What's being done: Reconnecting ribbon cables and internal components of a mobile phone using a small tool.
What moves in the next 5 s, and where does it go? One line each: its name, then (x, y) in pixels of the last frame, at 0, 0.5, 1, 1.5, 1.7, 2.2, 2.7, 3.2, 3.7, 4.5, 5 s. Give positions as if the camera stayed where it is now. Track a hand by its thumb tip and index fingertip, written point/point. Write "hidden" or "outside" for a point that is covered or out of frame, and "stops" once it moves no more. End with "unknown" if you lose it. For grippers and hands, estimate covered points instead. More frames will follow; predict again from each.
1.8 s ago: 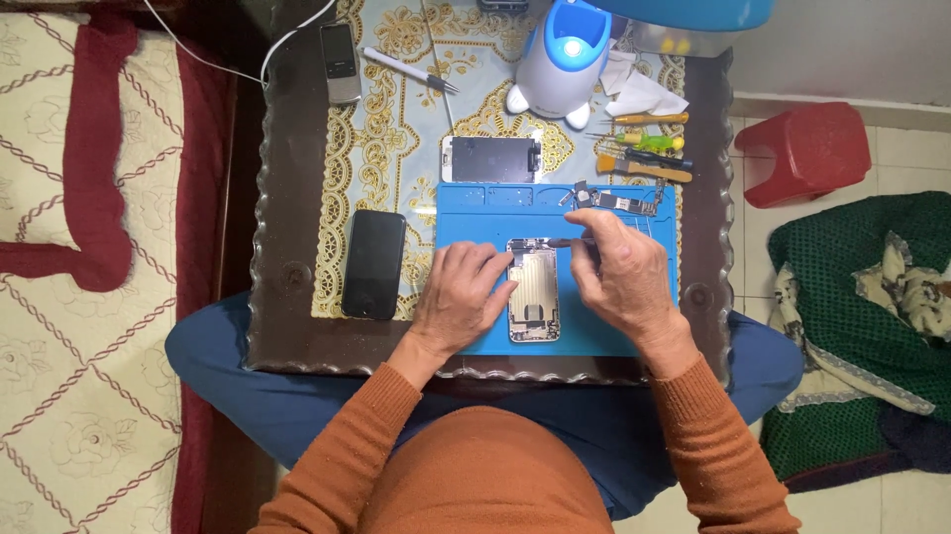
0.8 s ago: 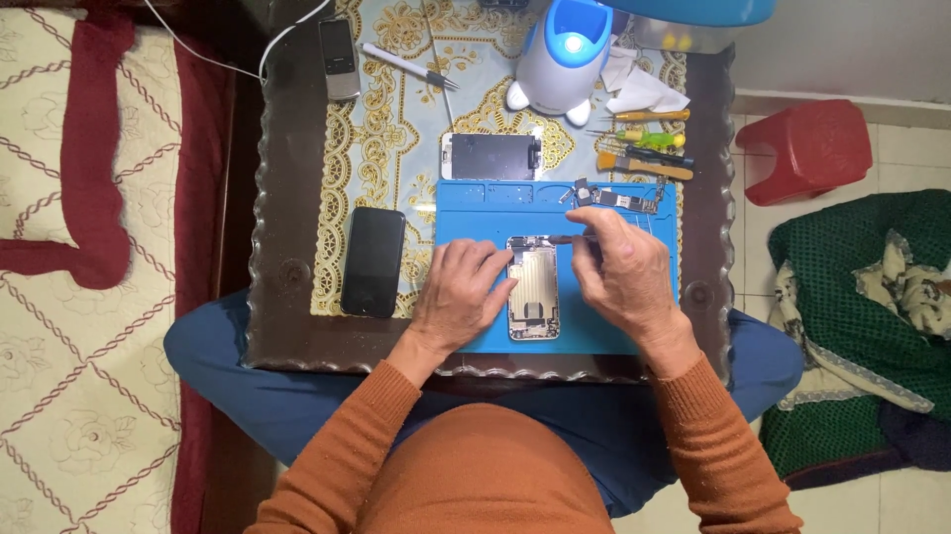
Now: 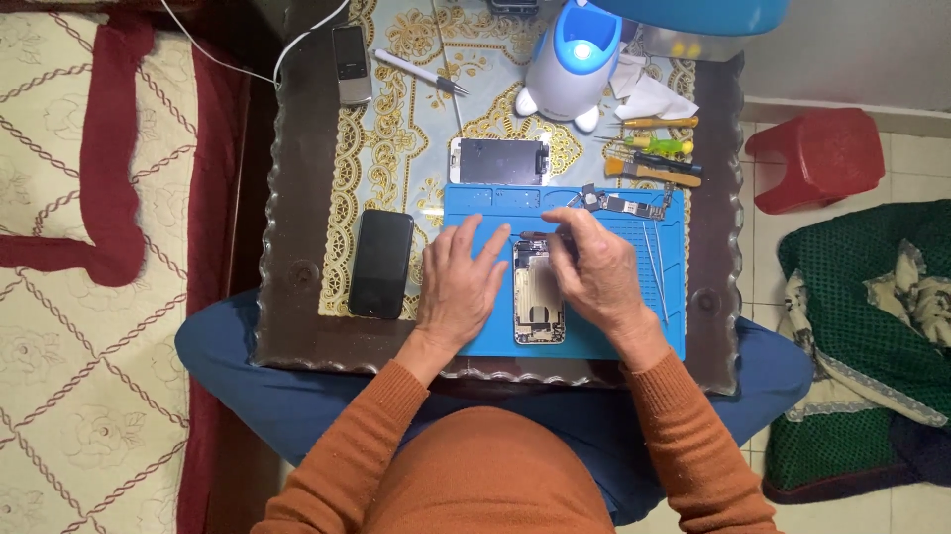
small precision screwdriver: (548, 236) (573, 232) (598, 215) (598, 214) (601, 215) (596, 219) (589, 239) (552, 236) (548, 239) (546, 245) (547, 253)
right hand: (555, 235)/(546, 216) (580, 232)/(578, 214) (604, 218)/(603, 212) (601, 216)/(601, 212) (604, 216)/(603, 211) (613, 220)/(609, 217) (610, 237)/(605, 235) (567, 241)/(560, 235) (560, 242)/(553, 237) (555, 255)/(548, 249) (553, 262)/(542, 257)

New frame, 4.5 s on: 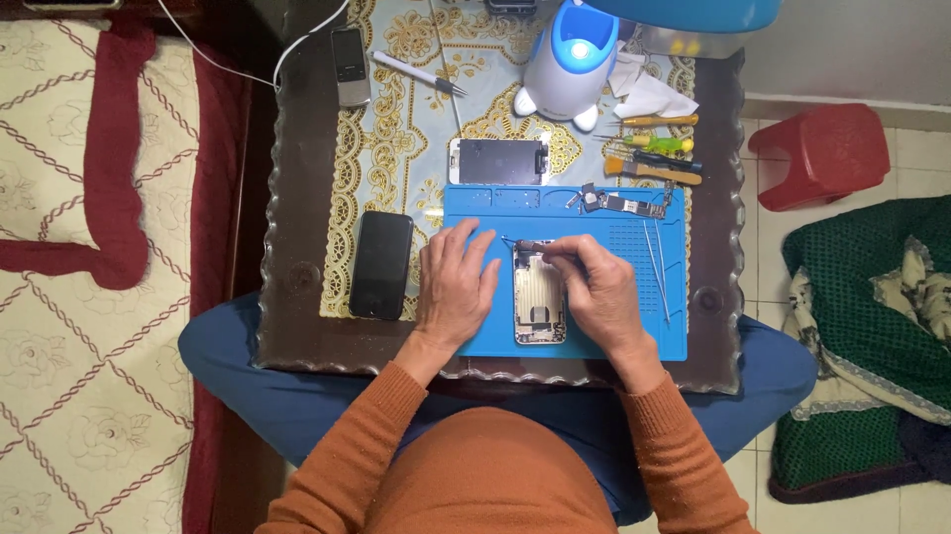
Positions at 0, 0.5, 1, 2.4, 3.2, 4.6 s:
small precision screwdriver: (544, 246) (545, 254) (545, 255) (546, 252) (560, 258) (557, 265)
left hand: (497, 259)/(492, 235) (495, 261)/(500, 240) (498, 260)/(494, 234) (488, 251)/(489, 234) (495, 243)/(509, 250) (500, 245)/(508, 259)
right hand: (553, 256)/(546, 250) (551, 263)/(540, 258) (552, 265)/(542, 258) (552, 258)/(546, 250) (581, 261)/(576, 255) (576, 272)/(571, 265)

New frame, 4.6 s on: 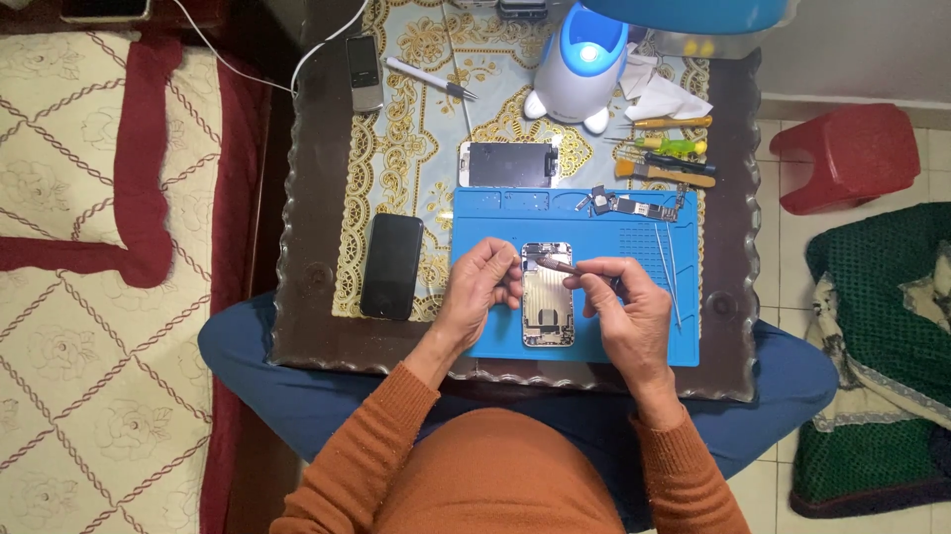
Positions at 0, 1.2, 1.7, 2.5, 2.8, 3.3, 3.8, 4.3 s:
small precision screwdriver: (566, 267) (561, 245) (565, 246) (573, 260) stops
left hand: (510, 247)/(518, 261) (506, 239)/(502, 240) (504, 235)/(504, 236) (509, 246)/(519, 254) stops
right hand: (586, 274)/(580, 268) (570, 251)/(566, 246) (577, 250)/(571, 244) (594, 263)/(586, 257) (592, 264)/(585, 258) (598, 266)/(591, 262) (595, 269)/(587, 263) (593, 269)/(584, 265)

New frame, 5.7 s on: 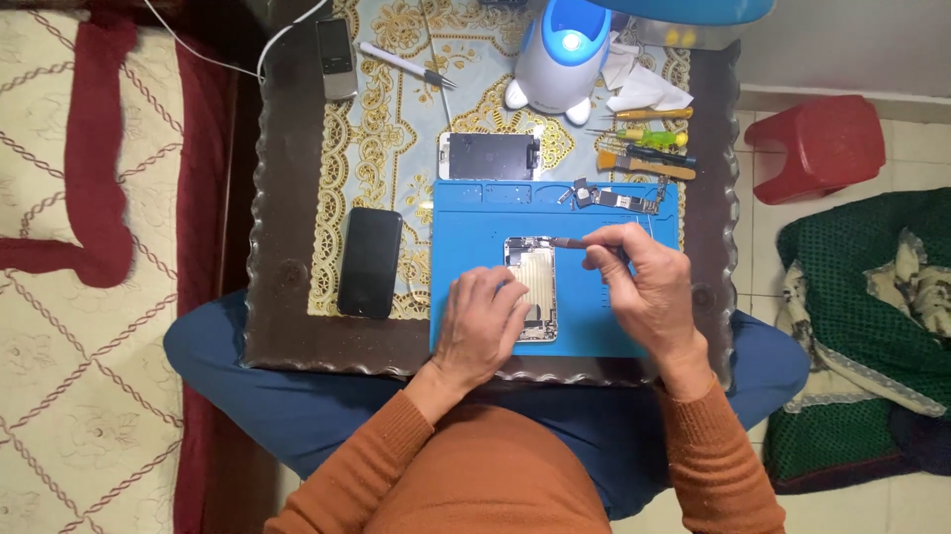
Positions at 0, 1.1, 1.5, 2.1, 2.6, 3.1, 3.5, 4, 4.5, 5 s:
small precision screwdriver: (581, 243) (568, 241) (566, 240) (558, 234) (555, 234) (553, 232) stops
right hand: (589, 244)/(582, 243) (571, 243)/(571, 247) (566, 240)/(568, 243) (559, 238)/(566, 236) (555, 238)/(560, 233) (548, 226)/(568, 231) (551, 228)/(555, 232) (547, 228)/(556, 230) (541, 223)/(551, 227) (546, 221)/(560, 221)

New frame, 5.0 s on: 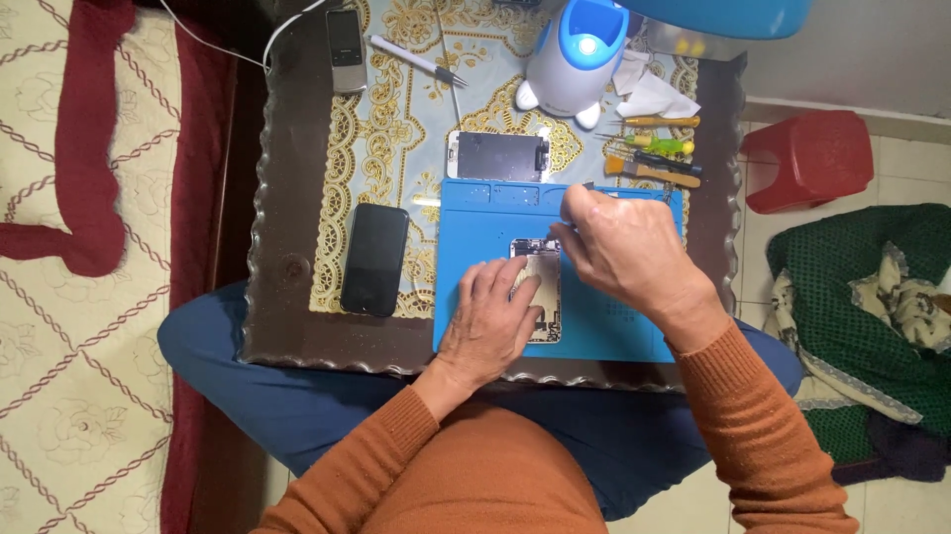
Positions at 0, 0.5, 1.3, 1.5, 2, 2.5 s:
right hand: (561, 224)/(576, 224) (561, 226)/(569, 220) (565, 226)/(574, 224) (566, 217)/(593, 231) (571, 218)/(596, 234) (566, 224)/(589, 229)

